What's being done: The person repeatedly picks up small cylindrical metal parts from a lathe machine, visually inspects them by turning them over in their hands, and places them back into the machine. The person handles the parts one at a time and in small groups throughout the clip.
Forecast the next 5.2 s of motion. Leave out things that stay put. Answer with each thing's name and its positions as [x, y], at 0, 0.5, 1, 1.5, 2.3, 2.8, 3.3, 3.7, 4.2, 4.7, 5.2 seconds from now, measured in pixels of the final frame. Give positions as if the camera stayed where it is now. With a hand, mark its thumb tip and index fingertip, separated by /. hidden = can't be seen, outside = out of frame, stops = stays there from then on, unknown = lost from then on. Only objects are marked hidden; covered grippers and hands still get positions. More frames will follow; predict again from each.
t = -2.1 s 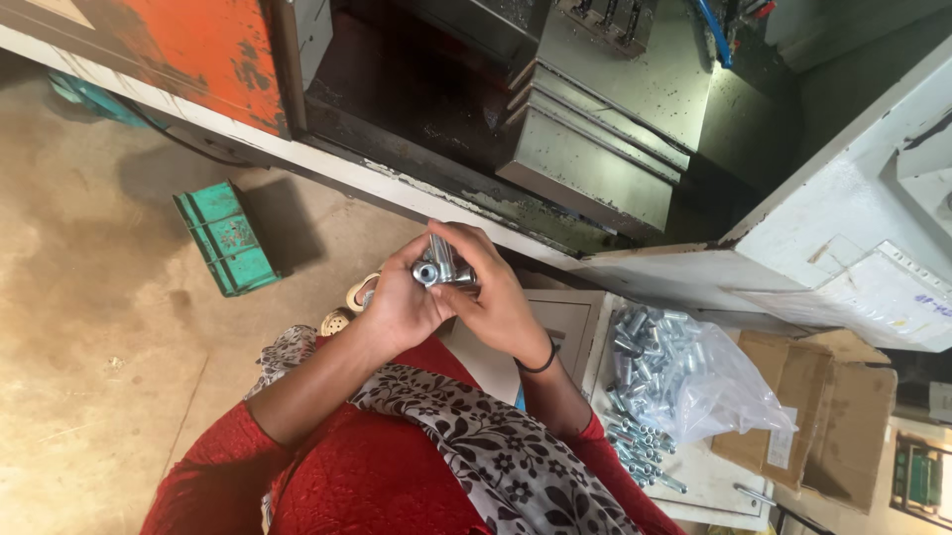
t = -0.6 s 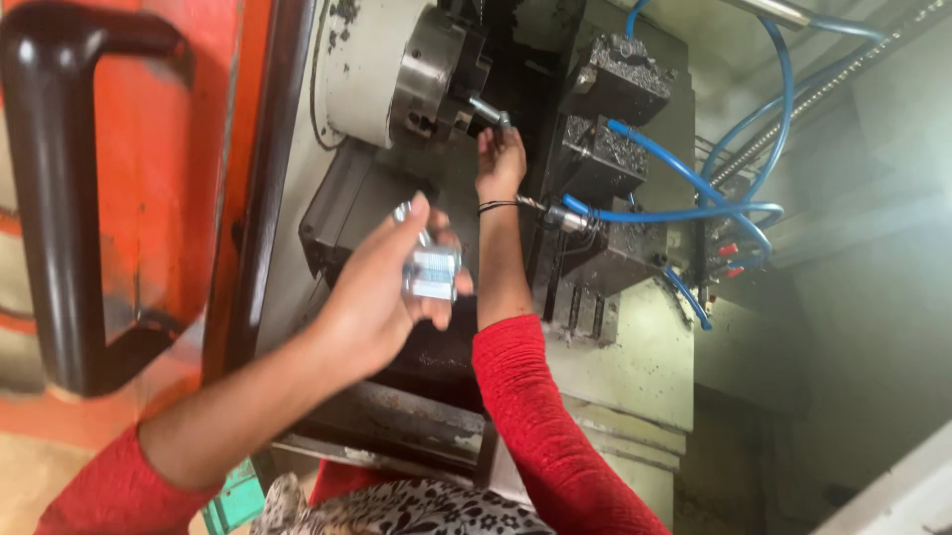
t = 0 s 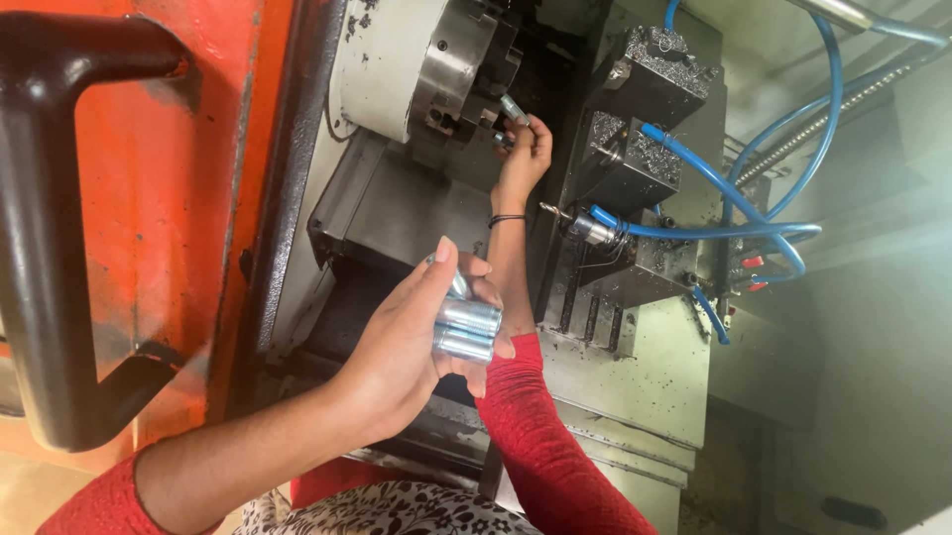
bunch of silver cylindrical metal parts: [466, 322] [475, 333] [484, 345] [485, 353] [482, 345] [459, 372] outside outside outside outside outside
silver cylindrical metal part: [513, 108] [508, 113] [504, 108] [505, 109] [509, 97] [482, 195] stops
silver cylindrical metal part: [503, 140] [503, 142] hidden hidden hidden hidden outside outside outside outside outside
left hand: [438, 245]/[483, 276] [447, 260]/[491, 286] [460, 274]/[503, 298] [465, 278]/[506, 305] [461, 275]/[502, 299] [471, 340]/[476, 327] outside outside outside outside outside
right hand: [523, 119]/[527, 112] [522, 114]/[523, 107] [529, 100]/[518, 123] [521, 108]/[512, 115] [510, 108]/[518, 92] [461, 331]/[463, 299] outside/[386, 506] outside outside outside outside

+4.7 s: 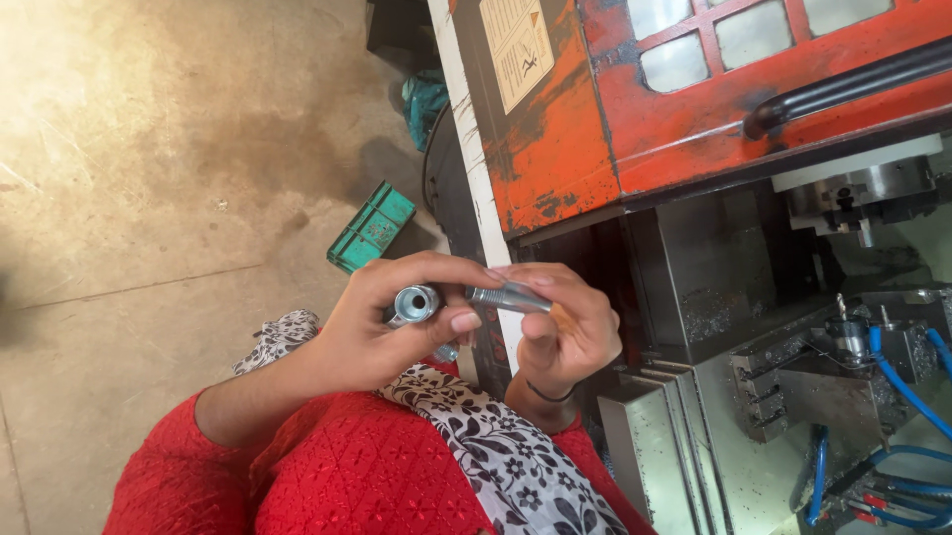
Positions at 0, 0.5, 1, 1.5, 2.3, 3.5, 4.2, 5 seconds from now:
bunch of silver cylindrical metal parts: [419, 311] [409, 300] [415, 305] [409, 294] [393, 314] [390, 324] [385, 307] [376, 305]
silver cylindrical metal part: [509, 299] [497, 290] [495, 298] [490, 285] [477, 301] [481, 316] [471, 299] [453, 292]
left hand: [467, 321]/[484, 286] [450, 300]/[477, 266] [457, 306]/[483, 276] [445, 286]/[470, 258] [437, 311]/[470, 274] [439, 327]/[458, 286] [426, 306]/[426, 292] [412, 302]/[408, 290]
right hand: [533, 332]/[546, 275] [532, 308]/[526, 277] [539, 313]/[525, 282] [498, 313]/[517, 271] [505, 323]/[489, 300] [482, 339]/[508, 312] [472, 314]/[490, 299] [452, 305]/[467, 296]

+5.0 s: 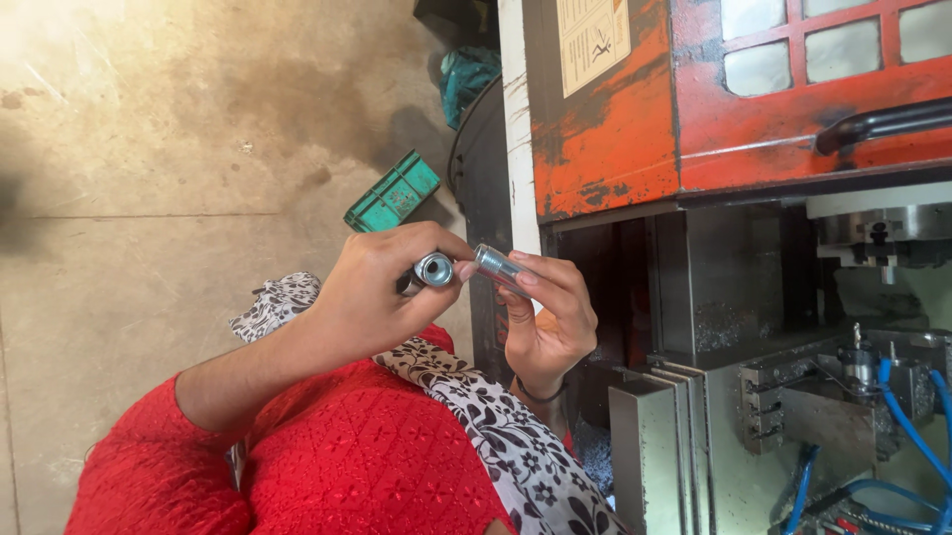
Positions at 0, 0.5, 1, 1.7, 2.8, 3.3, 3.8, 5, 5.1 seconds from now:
bunch of silver cylindrical metal parts: [430, 272] [432, 270] [432, 273] [415, 247] [401, 210] [406, 216] [420, 218] [505, 246] [531, 239]
silver cylindrical metal part: [504, 269] [500, 266] [484, 265] [520, 242] [500, 246] [490, 253] [495, 268] [551, 279] [568, 279]
left hand: [467, 273]/[463, 262] [465, 272]/[462, 258] [474, 283]/[468, 274] [411, 170]/[460, 199] [346, 136]/[431, 143] [364, 147]/[435, 149] [395, 165]/[452, 163] [519, 231]/[542, 224] [544, 222]/[567, 218]
right hand: [500, 283]/[520, 275] [495, 280]/[518, 265] [467, 280]/[480, 246] [517, 263]/[497, 227] [513, 246]/[479, 221] [504, 251]/[492, 224] [497, 255]/[490, 250] [556, 268]/[542, 266] [577, 264]/[561, 263]

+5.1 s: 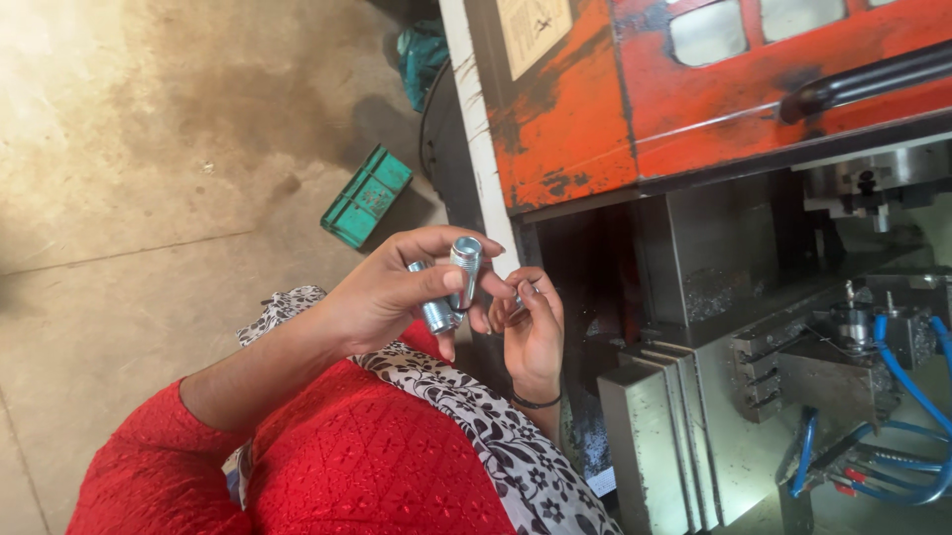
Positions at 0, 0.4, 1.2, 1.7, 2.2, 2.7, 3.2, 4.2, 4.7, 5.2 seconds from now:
bunch of silver cylindrical metal parts: [451, 285] [531, 264] [559, 220] [530, 227] [522, 232] [504, 240] [505, 245] [538, 248] [652, 262] [748, 273]
silver cylindrical metal part: [519, 299] [588, 280] [602, 244] [645, 245] [629, 236] [573, 212] [557, 219] [641, 244] [750, 285] [809, 350]
left hand: [457, 271]/[492, 252] [553, 268]/[565, 239] [573, 177]/[592, 181] [538, 155]/[585, 166] [528, 152]/[593, 169] [503, 156]/[555, 175] [508, 166]/[544, 201] [558, 193]/[575, 201] [689, 238]/[693, 240] [804, 231]/[793, 266]
right hand: [527, 282]/[511, 282] [594, 263]/[583, 262] [610, 250]/[608, 217] [627, 259]/[671, 229] [616, 251]/[651, 237] [566, 230]/[589, 212] [535, 236]/[551, 197] [683, 232]/[655, 220] [798, 287]/[757, 273] [856, 355]/[820, 333]

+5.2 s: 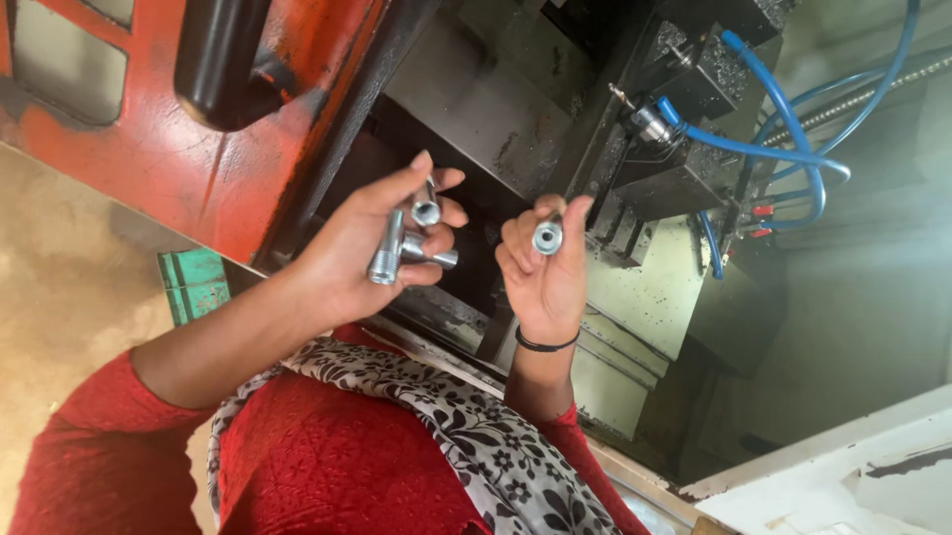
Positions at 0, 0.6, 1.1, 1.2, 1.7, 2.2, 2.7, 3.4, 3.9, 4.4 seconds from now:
bunch of silver cylindrical metal parts: [411, 241] [501, 75] [496, 33] [494, 36] [497, 37] [487, 158] [381, 404] [306, 500] outside outside
silver cylindrical metal part: [547, 236] [538, 43] [576, 16] outside [582, 21] [579, 167] [426, 363] [366, 449] [290, 423] [285, 445]
left hand: [419, 154]/[455, 182] outside/[540, 35] outside outside/[535, 3] outside/[538, 4] [516, 75]/[525, 110] [401, 335]/[430, 340] [322, 448]/[373, 420] [152, 508]/[226, 446] outside/[146, 472]
right hand: [591, 203]/[543, 213] [553, 43]/[547, 42] [579, 33]/[570, 25] [594, 3]/outside [578, 32]/[572, 29] [586, 192]/[603, 163] [422, 381]/[447, 356] [423, 514]/[435, 442] [319, 443]/[309, 396] [326, 427]/[280, 425]

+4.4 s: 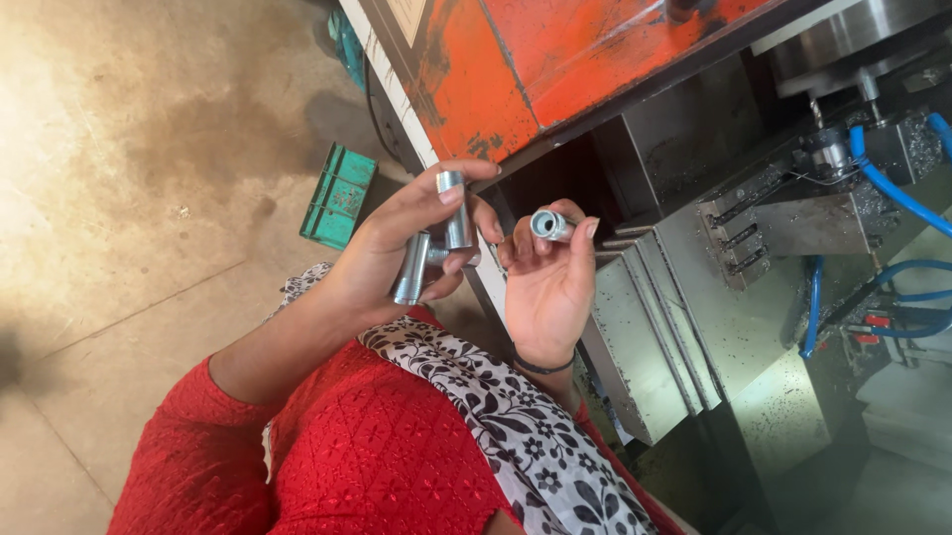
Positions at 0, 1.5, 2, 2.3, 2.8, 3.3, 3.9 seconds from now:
bunch of silver cylindrical metal parts: [434, 242] [407, 282] [423, 298] [425, 312] [435, 318] [428, 329] [485, 321]
silver cylindrical metal part: [552, 226] [446, 232] [471, 258] [468, 267] [502, 241] [522, 263] [552, 276]
left hand: [449, 188]/[489, 173] [410, 191]/[466, 231] [428, 203]/[465, 273] [440, 210]/[498, 280] [470, 242]/[486, 272] [474, 253]/[494, 290] [544, 253]/[550, 308]
right hand: [600, 224]/[555, 210] [471, 281]/[413, 249] [480, 308]/[439, 272] [469, 301]/[464, 243] [508, 286]/[524, 208] [530, 280]/[560, 239] [641, 258]/[640, 230]

